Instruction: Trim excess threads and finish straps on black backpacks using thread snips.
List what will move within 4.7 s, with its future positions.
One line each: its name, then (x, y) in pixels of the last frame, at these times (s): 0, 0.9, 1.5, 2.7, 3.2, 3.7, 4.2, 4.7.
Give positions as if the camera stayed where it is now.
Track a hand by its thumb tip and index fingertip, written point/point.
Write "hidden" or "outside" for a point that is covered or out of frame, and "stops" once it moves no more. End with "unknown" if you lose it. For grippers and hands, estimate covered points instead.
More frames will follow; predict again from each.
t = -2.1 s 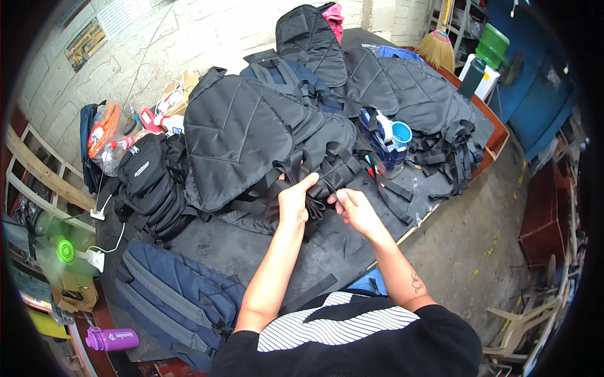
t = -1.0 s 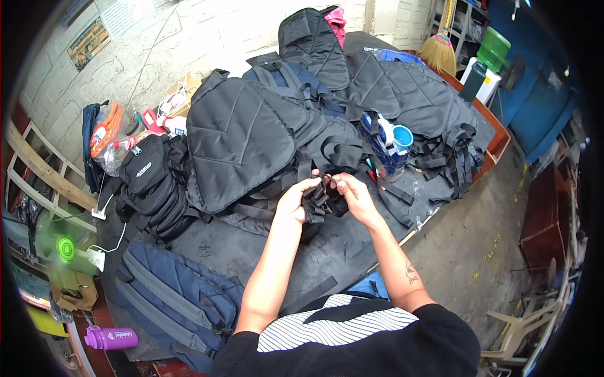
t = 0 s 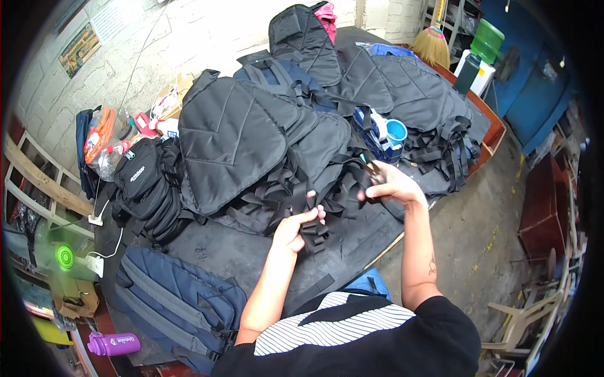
bunch of black backpack straps: (308, 209) (317, 192) (319, 190) (314, 183) (315, 182) (313, 181) (316, 181) (317, 187)
green thread snips: (376, 173) (351, 174) (345, 167) hidden hidden (345, 193) hidden hidden
left hand: (316, 212)/(313, 194) (317, 179)/(312, 171) (320, 185)/(311, 166) (319, 183)/(323, 168) (320, 180)/(320, 165) (321, 187)/(321, 165) (322, 184)/(319, 162) (317, 180)/(320, 164)
right hand: (367, 194)/(364, 176) (339, 188)/(343, 163) (334, 181)/(338, 175) (343, 193)/(342, 201) (348, 188)/(349, 200) (348, 188)/(350, 203) (344, 187)/(345, 191) (343, 181)/(345, 189)

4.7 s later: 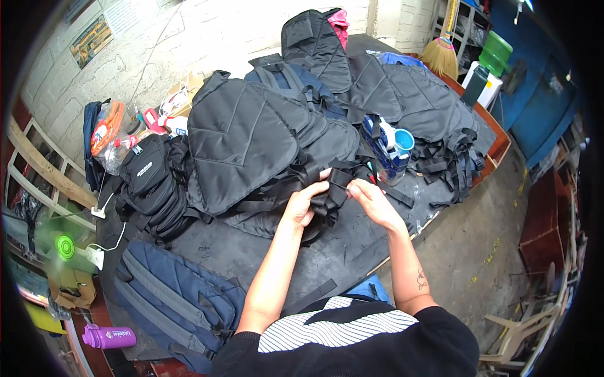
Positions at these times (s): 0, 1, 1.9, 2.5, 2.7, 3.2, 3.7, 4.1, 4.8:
green thread snips: hidden hidden (356, 187) hidden hidden hidden hidden hidden (363, 176)
left hand: (325, 185)/(328, 170) (326, 193)/(331, 170) (333, 195)/(339, 177) (336, 203)/(339, 173) (334, 205)/(339, 176) (332, 196)/(332, 172) (333, 203)/(336, 175) (324, 194)/(326, 179) (326, 183)/(329, 184)
right hand: (351, 188)/(352, 196) (361, 189)/(354, 204) (344, 187)/(345, 188) (358, 201)/(354, 216) (353, 199)/(353, 217) (352, 195)/(352, 201) (351, 199)/(352, 203) (370, 192)/(364, 198) (339, 181)/(343, 179)

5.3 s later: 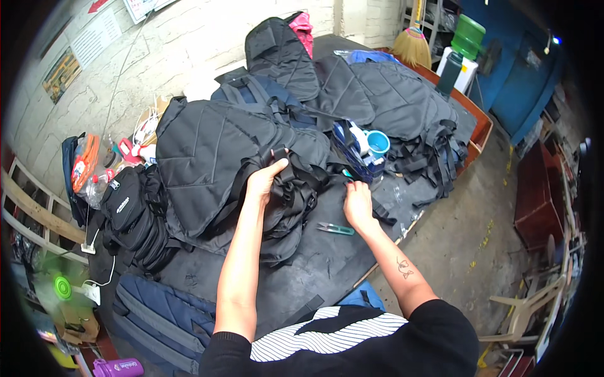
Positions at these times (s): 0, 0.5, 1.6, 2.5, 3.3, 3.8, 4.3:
bunch of black backpack straps: (294, 181) (291, 183) (289, 193) (273, 198) (283, 198) (283, 198) (291, 196)
red lighter: hidden hidden (313, 154) (288, 190) (305, 185) (303, 181) (314, 163)
left hand: (286, 163)/(285, 152) (281, 161)/(283, 160) (286, 172)/(287, 171) (278, 187)/(278, 184) (280, 174)/(282, 175) (281, 173)/(282, 175) (292, 179)/(289, 173)
right hand: (346, 194)/(347, 189) (348, 199)/(345, 190) (302, 163)/(305, 163) (281, 188)/(290, 182) (293, 183)/(302, 179) (294, 181)/(302, 176) (301, 166)/(308, 174)

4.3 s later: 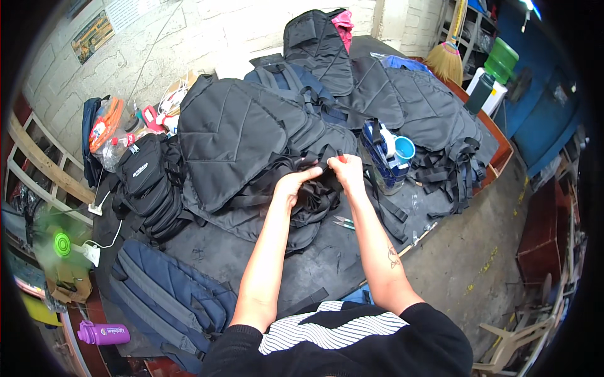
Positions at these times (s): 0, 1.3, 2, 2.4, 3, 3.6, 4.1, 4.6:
bunch of black backpack straps: (313, 187) (300, 186) (303, 185) (312, 185) (312, 187) (312, 187) (317, 182) (316, 182)
red lighter: (341, 157) (327, 175) (330, 169) (337, 167) (332, 172) (332, 172) (332, 162) (332, 164)
left hand: (318, 169)/(315, 163) (301, 163)/(304, 167) (303, 165)/(306, 167) (315, 166)/(316, 164) (317, 169)/(316, 164) (317, 168)/(316, 164) (318, 160)/(318, 158) (318, 161)/(315, 159)
right hand: (328, 159)/(333, 167) (318, 172)/(325, 172) (315, 167)/(326, 168) (324, 165)/(330, 170) (324, 168)/(334, 168) (323, 167)/(334, 167) (322, 159)/(331, 160) (321, 161)/(330, 161)

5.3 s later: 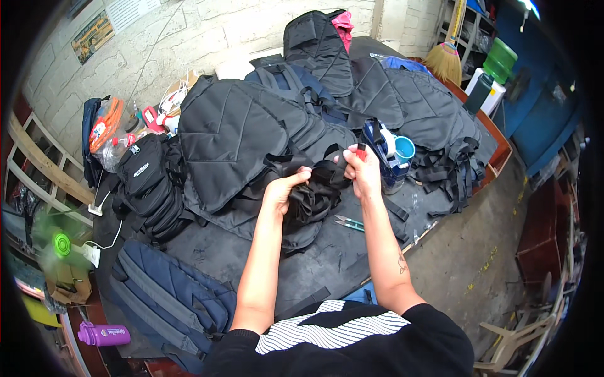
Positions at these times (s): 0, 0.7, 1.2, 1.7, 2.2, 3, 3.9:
bunch of black backpack straps: (311, 190) (296, 184) (293, 185) (293, 187) (293, 192) (299, 190) (292, 187)
red lighter: (361, 148) (306, 184) (307, 184) (310, 185) (316, 188) (341, 176) (310, 179)
left hand: (308, 173)/(308, 170) (297, 179)/(301, 170) (302, 185)/(302, 171) (300, 185)/(302, 177) (296, 184)/(297, 183) (299, 179)/(303, 165) (292, 165)/(296, 169)
right hand: (344, 153)/(350, 151) (296, 182)/(305, 177) (299, 183)/(307, 180) (302, 182)/(310, 181) (306, 186)/(315, 181) (323, 174)/(337, 183) (302, 175)/(311, 174)

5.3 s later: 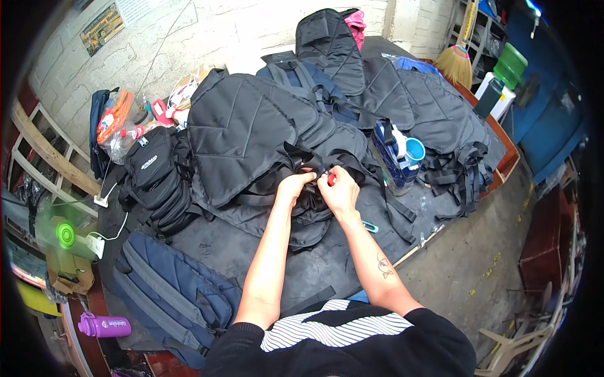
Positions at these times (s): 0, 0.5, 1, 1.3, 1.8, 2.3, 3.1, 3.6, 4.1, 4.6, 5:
red lighter: (330, 179) (330, 179) (340, 165) (337, 170) (331, 178) (332, 169) (331, 174) (359, 171) (329, 167) (335, 167) (323, 180)
left hand: (315, 174)/(315, 171) (316, 174)/(315, 171) (321, 179)/(320, 179) (309, 166)/(311, 169) (308, 167)/(309, 169) (310, 170)/(314, 172) (316, 175)/(317, 173) (301, 172)/(308, 163) (304, 173)/(308, 167) (311, 175)/(311, 172) (312, 176)/(311, 173)
right hand: (324, 175)/(333, 177) (324, 176)/(333, 179) (327, 165)/(335, 174) (327, 168)/(332, 173) (323, 175)/(331, 175) (321, 169)/(326, 174) (323, 172)/(336, 173) (350, 166)/(366, 162) (315, 168)/(322, 173) (326, 163)/(332, 168) (319, 178)/(329, 175)

